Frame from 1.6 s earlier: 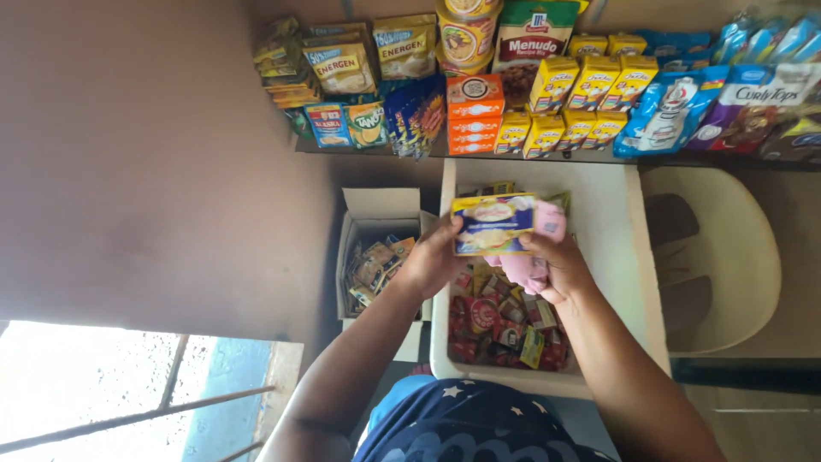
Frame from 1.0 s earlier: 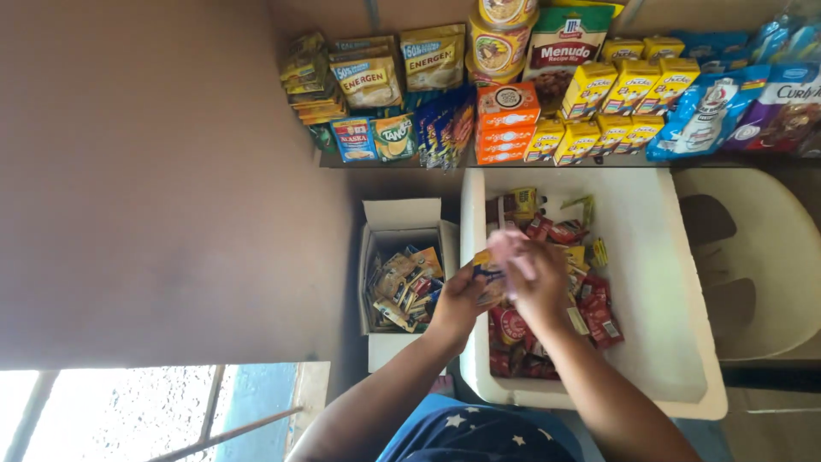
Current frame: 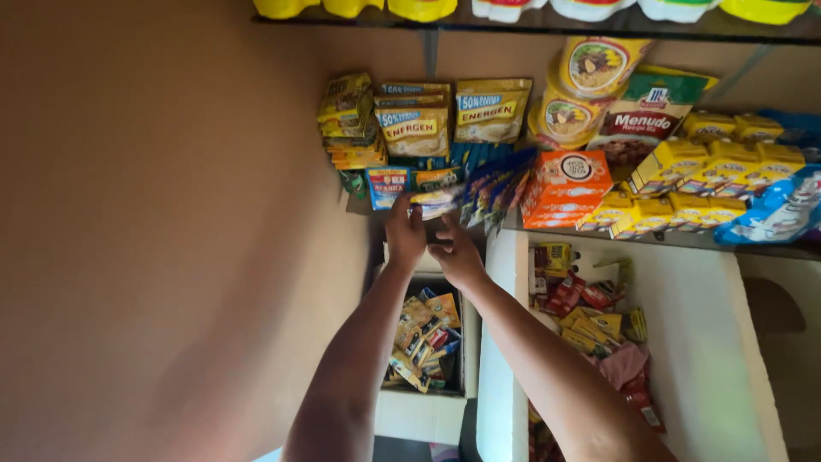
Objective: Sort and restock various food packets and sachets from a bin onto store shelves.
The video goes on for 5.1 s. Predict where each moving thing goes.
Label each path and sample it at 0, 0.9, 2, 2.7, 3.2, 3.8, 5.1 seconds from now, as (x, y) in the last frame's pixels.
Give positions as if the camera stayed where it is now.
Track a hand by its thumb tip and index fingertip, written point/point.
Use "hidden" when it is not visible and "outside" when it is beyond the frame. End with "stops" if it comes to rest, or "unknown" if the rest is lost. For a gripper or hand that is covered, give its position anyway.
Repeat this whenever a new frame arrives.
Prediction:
yellow and blue sachet: (435, 199) (443, 192) (437, 182) stops
pink cloth: (622, 367) (622, 367) (622, 367) (602, 348) (624, 356) (636, 364) outside
left hand: (419, 205)/(417, 194) (424, 199)/(418, 201) (610, 333)/(604, 323) (568, 367)/(563, 352) (611, 346)/(608, 337) (570, 399)/(562, 371) (755, 410)/(722, 356)
right hand: (430, 246)/(447, 212) (431, 251)/(445, 217) (558, 358)/(554, 352) (600, 361)/(601, 347) (621, 342)/(608, 339) (621, 357)/(616, 352) outside

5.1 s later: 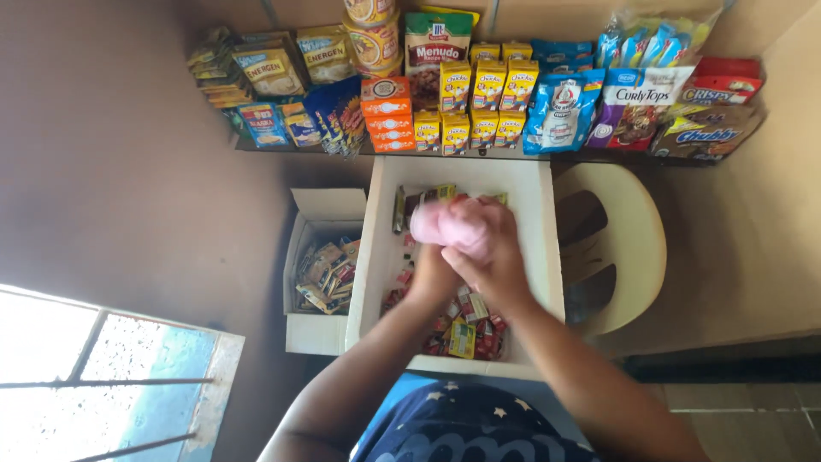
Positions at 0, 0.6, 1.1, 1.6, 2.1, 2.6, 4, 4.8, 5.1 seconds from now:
pink cloth: (455, 226) (521, 247) (496, 234) (485, 220) (396, 216) (391, 183) (460, 207) (445, 223) (468, 273)
red Great Taste coffee sachet: hidden (487, 243) (441, 195) (459, 224) (381, 199) (387, 215) (433, 214) (422, 255) (426, 277)
left hand: (456, 233)/(449, 207) (470, 240)/(469, 216) (445, 207)/(424, 192) (459, 236)/(450, 212) (382, 199)/(374, 181) (390, 225)/(388, 198) (429, 221)/(424, 211) (428, 258)/(411, 247) (421, 273)/(410, 264)
right hand: (462, 237)/(471, 207) (539, 215)/(498, 193) (493, 241)/(503, 209) (502, 199)/(484, 186) (418, 227)/(426, 210) (417, 198)/(423, 179) (474, 215)/(473, 209) (452, 254)/(456, 241) (478, 291)/(470, 273)

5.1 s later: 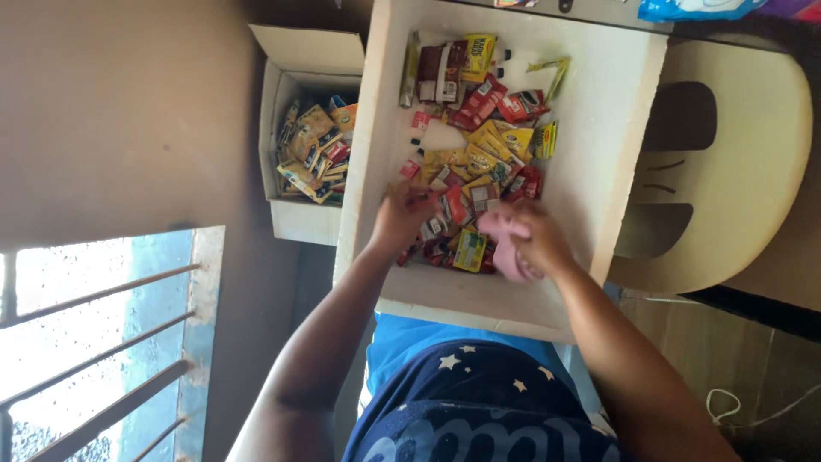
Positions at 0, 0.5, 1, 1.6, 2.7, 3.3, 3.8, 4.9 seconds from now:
pink cloth: (508, 240) (490, 221) (462, 211) (469, 219) (595, 167) (699, 206) (600, 309) (485, 268)
yellow Patis fish sauce pouch: (409, 71) (409, 71) (412, 92) (465, 178) (545, 340) (662, 337) (568, 256) outside
left hand: (437, 206)/(423, 187) (437, 167)/(430, 156) (423, 128)/(415, 118) (469, 225)/(473, 217) (569, 319)/(579, 261) (668, 348)/(675, 223) (534, 234)/(542, 133) outside
right hand: (508, 234)/(502, 208) (490, 203)/(494, 194) (469, 191)/(468, 183) (475, 177)/(475, 169) (661, 109)/(652, 107) (761, 322)/(729, 182) (619, 453)/(674, 307) outside

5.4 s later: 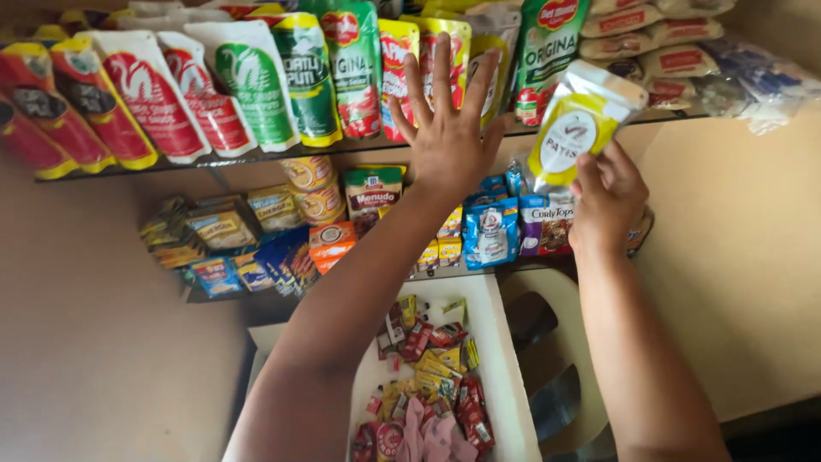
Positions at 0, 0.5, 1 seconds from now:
yellow Patis fish sauce pouch: (575, 131) (543, 81) (518, 80)
left hand: (505, 122)/(489, 58) (488, 112)/(475, 42) (488, 122)/(480, 65)
right hand: (580, 157)/(592, 136) (550, 103)/(561, 85) (521, 105)/(537, 83)

